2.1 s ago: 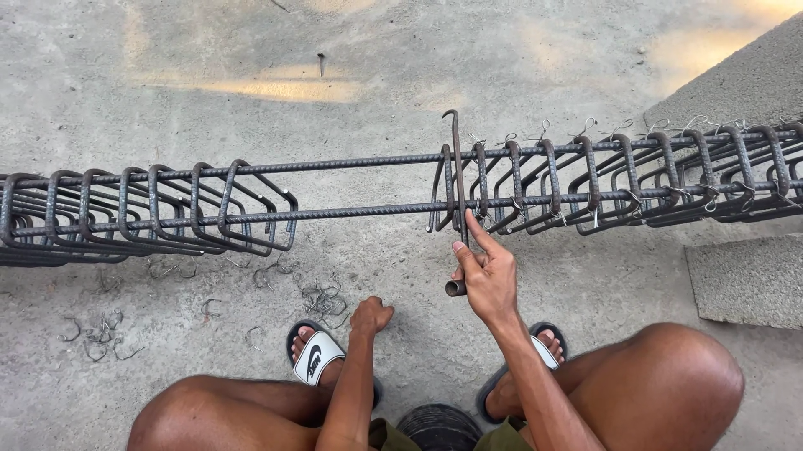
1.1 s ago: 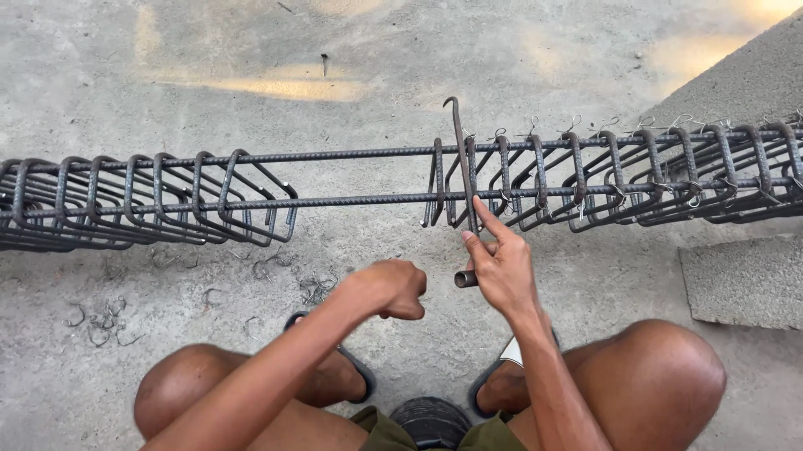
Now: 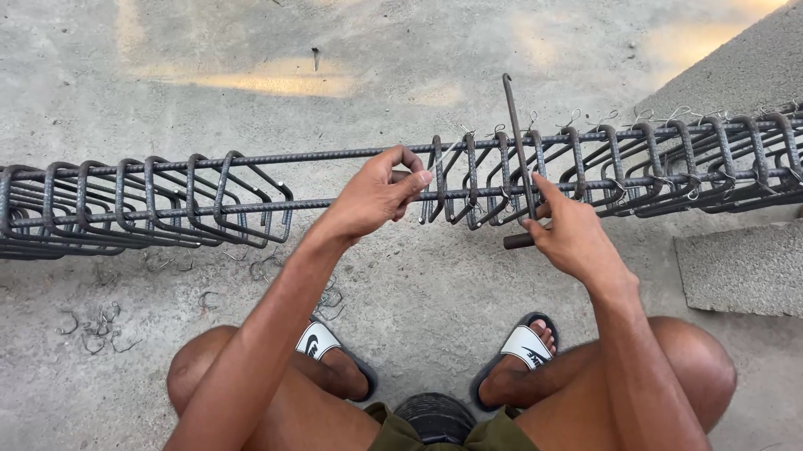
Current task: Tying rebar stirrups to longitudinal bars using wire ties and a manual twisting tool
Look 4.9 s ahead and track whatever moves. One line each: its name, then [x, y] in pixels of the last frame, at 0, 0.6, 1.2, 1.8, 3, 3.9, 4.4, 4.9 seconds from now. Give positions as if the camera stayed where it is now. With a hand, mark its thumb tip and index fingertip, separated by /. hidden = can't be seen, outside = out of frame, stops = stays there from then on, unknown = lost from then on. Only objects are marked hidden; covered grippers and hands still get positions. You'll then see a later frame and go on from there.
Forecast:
steel hook twisting tool: [522, 160] [503, 143] stops
thin wire tie: [433, 168] [455, 203] [444, 202] [450, 199] [476, 197] [480, 166] [491, 172] [453, 167]
left hand: [425, 175]/[421, 174] [449, 190]/[442, 215] [423, 191]/[427, 208] [433, 185]/[424, 199] [473, 167]/[462, 186] [485, 155]/[459, 170] [422, 116]/[405, 123] [421, 160]/[422, 171]
right hand: [531, 227]/[536, 179] [475, 204]/[477, 199] [465, 221]/[463, 211] [469, 220]/[464, 210] [492, 225]/[480, 234] [488, 179]/[492, 174] [513, 173]/[512, 172] [464, 171]/[471, 173]

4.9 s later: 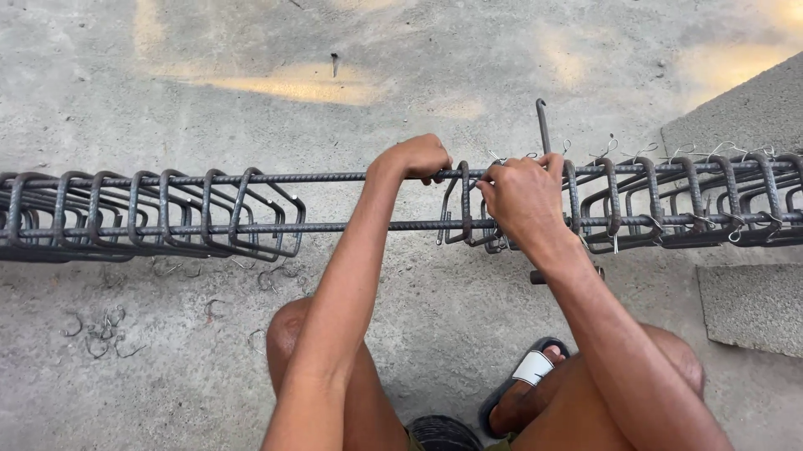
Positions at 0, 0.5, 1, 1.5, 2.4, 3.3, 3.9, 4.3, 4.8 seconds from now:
thin wire tie: [472, 179] [472, 180] [476, 178] [469, 165] [455, 141] [482, 161] [476, 165] [472, 157] [474, 152]
rectangular rebar stirrup: [463, 204] [463, 204] [463, 204] [463, 204] [463, 204] [485, 200] [479, 201] [476, 198] [473, 196]
left hand: [440, 170]/[439, 181] [440, 174]/[437, 183] [456, 162]/[450, 168] [459, 152]/[449, 146] [460, 150]/[458, 155] [483, 157]/[474, 158] [481, 176]/[472, 159] [473, 158]/[471, 150] [468, 158]/[469, 152]
right hand: [484, 184]/[490, 186] [490, 189]/[498, 192] [492, 190]/[497, 189] [490, 176]/[498, 180] [495, 183]/[497, 177] [498, 161]/[502, 166] [491, 165]/[500, 159] [494, 165]/[496, 159] [484, 151]/[491, 148]

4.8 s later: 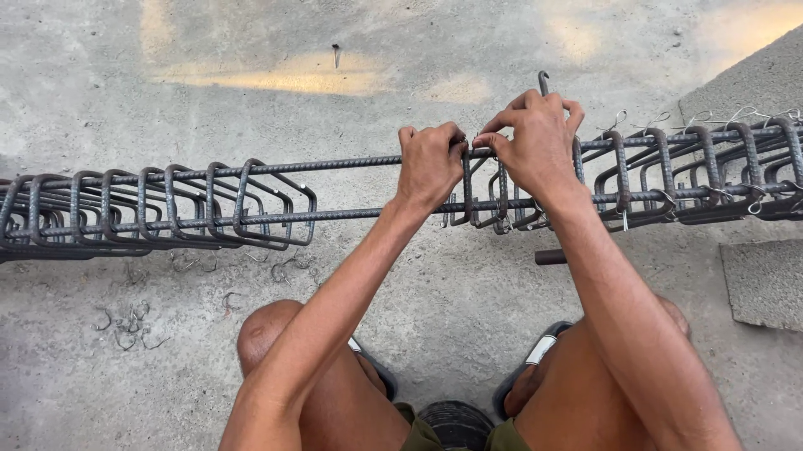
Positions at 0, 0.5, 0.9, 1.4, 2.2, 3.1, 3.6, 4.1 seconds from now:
steel hook twisting tool: [557, 169] [557, 169] [557, 169] [556, 161] [566, 151] [529, 221] [529, 230] [535, 223]
left hand: [465, 146]/[465, 140] [463, 145]/[465, 145] [465, 148]/[464, 139] [467, 155]/[463, 139] [468, 144]/[459, 131] [465, 133]/[459, 140] [471, 129]/[466, 137] [477, 135]/[469, 143]
right hand: [480, 139]/[488, 134] [473, 131]/[480, 126] [472, 133]/[490, 109] [560, 216]/[568, 177] [580, 209]/[578, 172] [565, 279]/[545, 249] [571, 290]/[546, 258] [576, 281]/[595, 265]

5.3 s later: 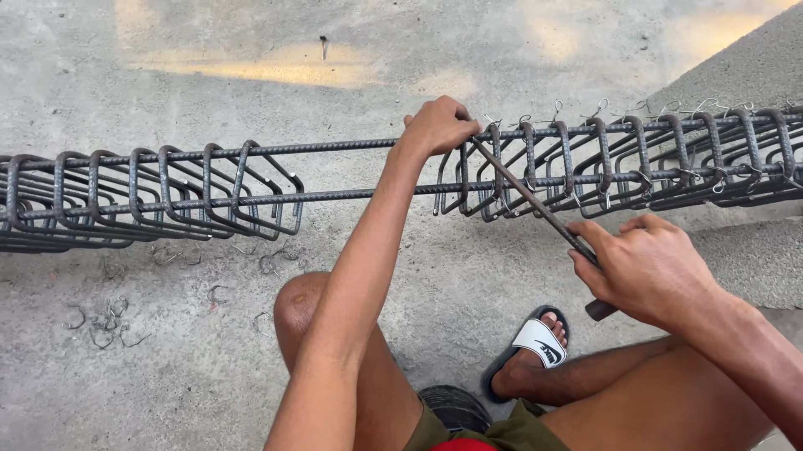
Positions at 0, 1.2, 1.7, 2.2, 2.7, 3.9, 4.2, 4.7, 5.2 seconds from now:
steel hook twisting tool: [542, 209] [545, 207] [534, 214] [534, 218] [521, 224] [541, 219] [535, 222] stops
rectangular rebar stirrup: [462, 175] [461, 175] [463, 176] [461, 176] [460, 175] [452, 167] [452, 172] [450, 167] [451, 161]
left hand: [478, 130]/[472, 134] [480, 121]/[466, 136] [477, 119]/[467, 138] [475, 123]/[469, 135] [471, 121]/[471, 132] [462, 113]/[458, 119] [482, 137]/[458, 124] [474, 133]/[460, 131] [491, 130]/[456, 124]
right hand: [578, 258]/[585, 224] [590, 253]/[579, 213] [568, 259]/[568, 231] [567, 262]/[566, 233] [547, 277]/[544, 257] [569, 255]/[570, 244] [561, 258]/[565, 246] [558, 258]/[559, 244] [558, 259]/[558, 245]

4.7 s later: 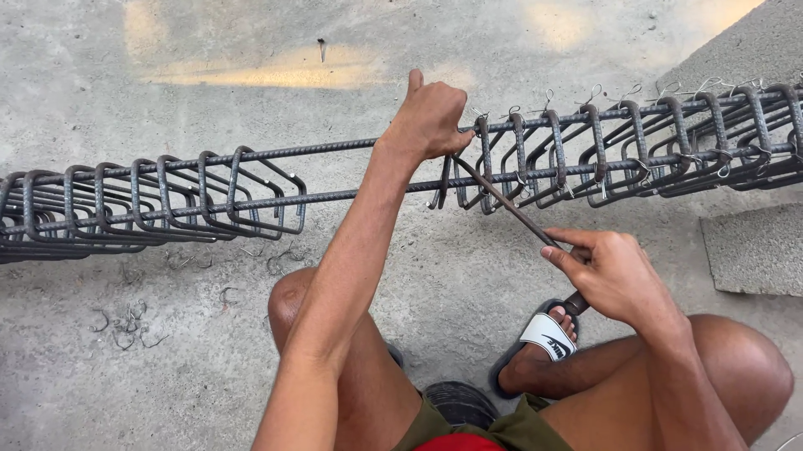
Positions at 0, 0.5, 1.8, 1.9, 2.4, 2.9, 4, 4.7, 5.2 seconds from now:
steel hook twisting tool: [523, 219] [525, 221] [524, 209] [519, 202] [518, 207] [522, 227] [525, 215] stops
left hand: [466, 131]/[451, 130] [482, 128]/[448, 122] [463, 113]/[455, 121] [462, 110]/[450, 121] [457, 111]/[442, 123] [475, 106]/[446, 116] [459, 122]/[450, 120] [459, 119]/[449, 119] [452, 113]/[445, 115]
right hand: [550, 255]/[553, 241] [551, 256]/[552, 242] [551, 250]/[554, 222] [553, 246]/[553, 219] [553, 244]/[548, 221] [544, 264]/[550, 244] [551, 255]/[562, 239] [548, 255]/[553, 236] [559, 247]/[544, 235]

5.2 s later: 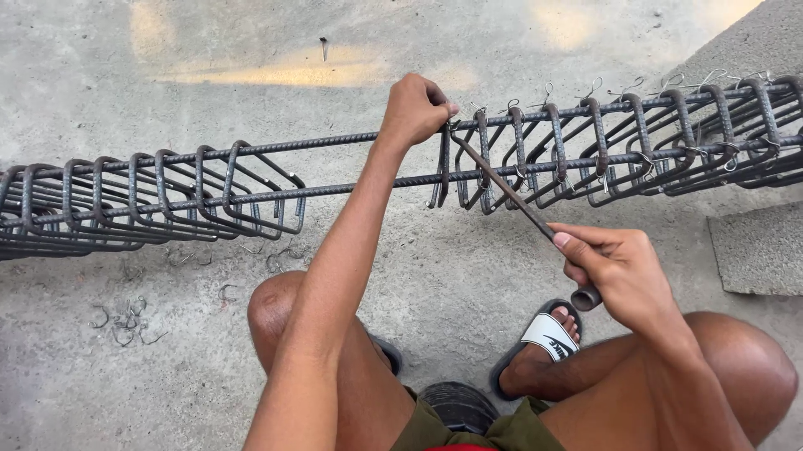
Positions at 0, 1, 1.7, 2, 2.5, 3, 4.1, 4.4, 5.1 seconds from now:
steel hook twisting tool: [524, 208] [455, 229] [459, 185] [470, 181] [465, 183] [459, 185] [568, 212] [589, 211] [570, 217]
left hand: [453, 109]/[447, 111] [447, 93]/[429, 87] [419, 102]/[402, 98] [443, 192]/[429, 111] [457, 197]/[443, 113] [446, 200]/[433, 119] [371, 315]/[368, 314] [348, 305]/[330, 290] [350, 300]/[339, 290]
right hand: [561, 243]/[546, 231] [459, 282]/[463, 257] [460, 231]/[468, 202] [476, 224]/[477, 199] [466, 225]/[471, 201] [463, 231]/[467, 205] [581, 276]/[590, 237] [598, 273]/[607, 237] [577, 272]/[585, 238]

